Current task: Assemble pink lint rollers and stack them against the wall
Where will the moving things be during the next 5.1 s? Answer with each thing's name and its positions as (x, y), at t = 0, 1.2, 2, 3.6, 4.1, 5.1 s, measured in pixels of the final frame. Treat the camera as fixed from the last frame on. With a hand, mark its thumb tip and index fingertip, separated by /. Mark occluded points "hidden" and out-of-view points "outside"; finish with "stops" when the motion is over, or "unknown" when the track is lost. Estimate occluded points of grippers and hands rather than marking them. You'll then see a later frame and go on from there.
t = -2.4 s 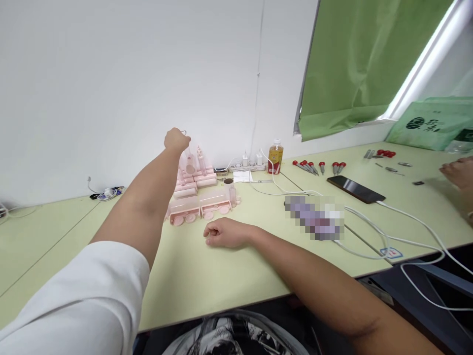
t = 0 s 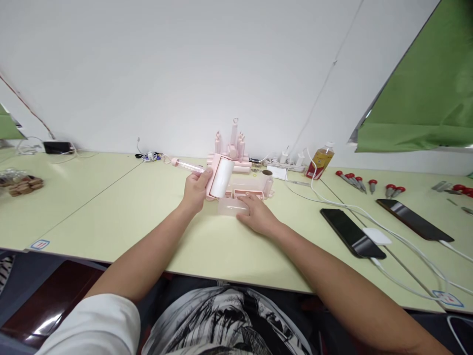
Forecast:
white lint roll: (221, 177) (266, 189) (243, 201) (274, 178) (259, 186) (249, 199)
pink lint roller frame: (213, 175) (259, 189) (232, 202) (244, 198) (197, 206) (197, 224)
translucent pink roller handle: (188, 166) (235, 188) (214, 224) (218, 206) hidden hidden
round pink end cap: hidden hidden hidden (277, 163) (253, 175) (236, 194)
left hand: (212, 168)/(211, 178) (223, 183)/(223, 179) (236, 203)/(232, 192) (236, 177)/(239, 175) (209, 193)/(212, 197) (229, 190)/(235, 186)
right hand: (239, 215)/(236, 198) (258, 186)/(260, 185) (233, 209)/(232, 194) (270, 180)/(274, 166) (252, 191)/(255, 178) (244, 208)/(240, 191)

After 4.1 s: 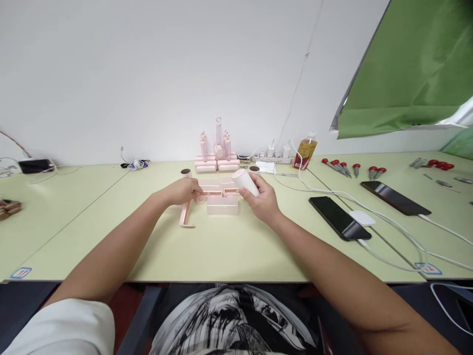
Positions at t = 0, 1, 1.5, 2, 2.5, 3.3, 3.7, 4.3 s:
white lint roll: (246, 183) (238, 197) (241, 201) (242, 195) (247, 185) (227, 196) (224, 197) (222, 193)
pink lint roller frame: (187, 210) (187, 229) stops
round pink end cap: (238, 174) (224, 194) (227, 200) (226, 191) (224, 203) (220, 223) stops
left hand: (199, 196)/(203, 199) (217, 190)/(223, 186) (228, 204)/(232, 195) (229, 195)/(231, 187) (220, 223)/(218, 228) (223, 183)/(221, 190) (221, 183)/(219, 190) (216, 179)/(214, 187)
right hand: (239, 189)/(242, 176) (234, 207)/(228, 190) (237, 212)/(229, 193) (236, 203)/(233, 190) (242, 189)/(241, 183) (242, 198)/(227, 191) (238, 201)/(226, 192) (235, 198)/(234, 189)

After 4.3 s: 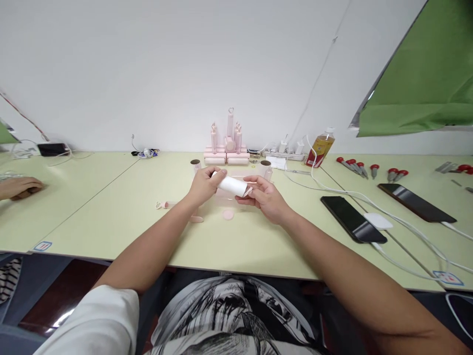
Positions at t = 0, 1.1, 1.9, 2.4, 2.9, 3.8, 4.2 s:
white lint roll: (231, 185) (240, 196) (258, 194) stops
pink lint roller frame: (196, 218) (196, 218) (196, 218) (209, 199) (248, 198) (232, 202) (234, 201)
translucent pink roller handle: (167, 205) (167, 205) (179, 202) (194, 193) (235, 193) (228, 196) (231, 195)
round pink end cap: (248, 190) (240, 216) stops
left hand: (226, 171)/(223, 179) (242, 187)/(235, 179) (183, 206)/(188, 199) (204, 203)/(208, 199) (240, 204)/(237, 197) (220, 204)/(220, 201) (215, 200)/(216, 197)
right hand: (245, 191)/(244, 182) (244, 198)/(241, 182) (256, 186)/(262, 171) (245, 194)/(244, 199) (248, 195)/(240, 185) (242, 207)/(240, 206) (249, 210)/(248, 199)

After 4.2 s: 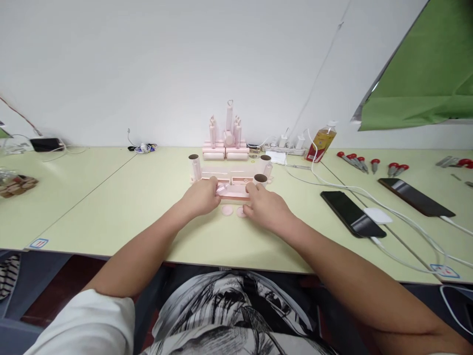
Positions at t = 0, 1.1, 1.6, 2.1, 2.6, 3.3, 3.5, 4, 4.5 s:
translucent pink roller handle: (231, 190) (230, 195) (235, 201) (252, 188) (253, 193) (258, 174) (251, 174) (266, 187) (263, 191)
left hand: (214, 196)/(216, 192) (222, 208)/(216, 199) (234, 206)/(229, 202) (239, 192)/(237, 186) (244, 197)/(242, 193) (222, 177)/(217, 174) (222, 174)/(220, 173) (235, 189)/(234, 185) (236, 192)/(233, 186)
right hand: (248, 205)/(248, 194) (242, 212)/(246, 212) (231, 200)/(240, 203) (247, 190)/(246, 184) (248, 194)/(244, 190) (256, 175)/(260, 171) (246, 174)/(250, 172) (260, 190)/(267, 186) (259, 195)/(269, 187)

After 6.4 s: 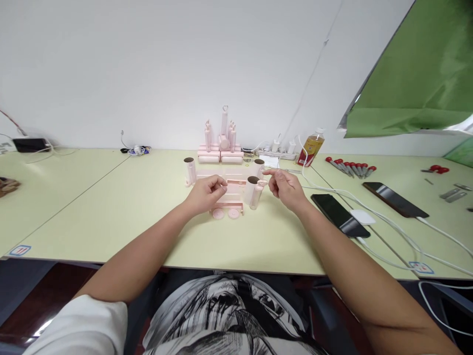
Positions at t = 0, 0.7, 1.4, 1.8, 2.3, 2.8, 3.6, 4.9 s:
white lint roll: (251, 190) (255, 190) (288, 169) (296, 174) (297, 160) (252, 176) (229, 181) (227, 213)
round pink end cap: (234, 213) (234, 213) (238, 212) (240, 211) (227, 196) (218, 188) hidden hidden
left hand: (226, 189)/(225, 190) (223, 187)/(223, 190) (230, 217)/(226, 221) (235, 214)/(231, 219) (234, 195)/(231, 199) (216, 165)/(229, 178) (226, 178)/(230, 188) (234, 204)/(233, 211)
right hand: (276, 169)/(263, 176) (264, 177)/(270, 189) (313, 155)/(302, 168) (311, 168)/(307, 175) (316, 159)/(309, 167) (275, 174)/(275, 182) (344, 221)/(351, 195) (237, 216)/(223, 195)

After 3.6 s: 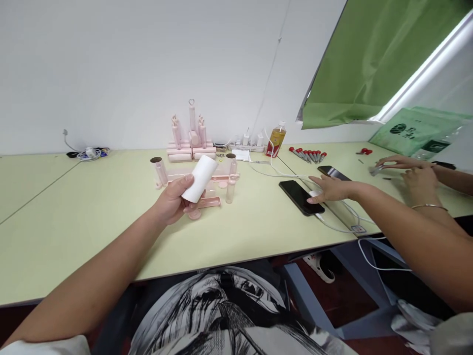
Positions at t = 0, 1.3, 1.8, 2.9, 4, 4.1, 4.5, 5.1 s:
white lint roll: (199, 179) (200, 212) (203, 192) (206, 190) (202, 190) (186, 180) (169, 173) (176, 174)
round pink end cap: (194, 214) (194, 214) (194, 214) (194, 214) (194, 214) (194, 214) (201, 225) (203, 207)
round pink end cap: hidden hidden (181, 175) (196, 178) hidden hidden hidden hidden
left hand: (196, 176)/(202, 186) (207, 202)/(208, 209) (185, 169)/(185, 170) (193, 181)/(202, 172) (200, 186)/(197, 169) (182, 171)/(179, 163) (160, 160)/(161, 162) (168, 162)/(167, 166)
right hand: (305, 202)/(309, 179) (212, 214)/(195, 194) (196, 208)/(198, 191) (199, 203)/(200, 191) (199, 204)/(199, 188) (204, 196)/(198, 193) (199, 232)/(194, 225) (204, 212)/(212, 213)

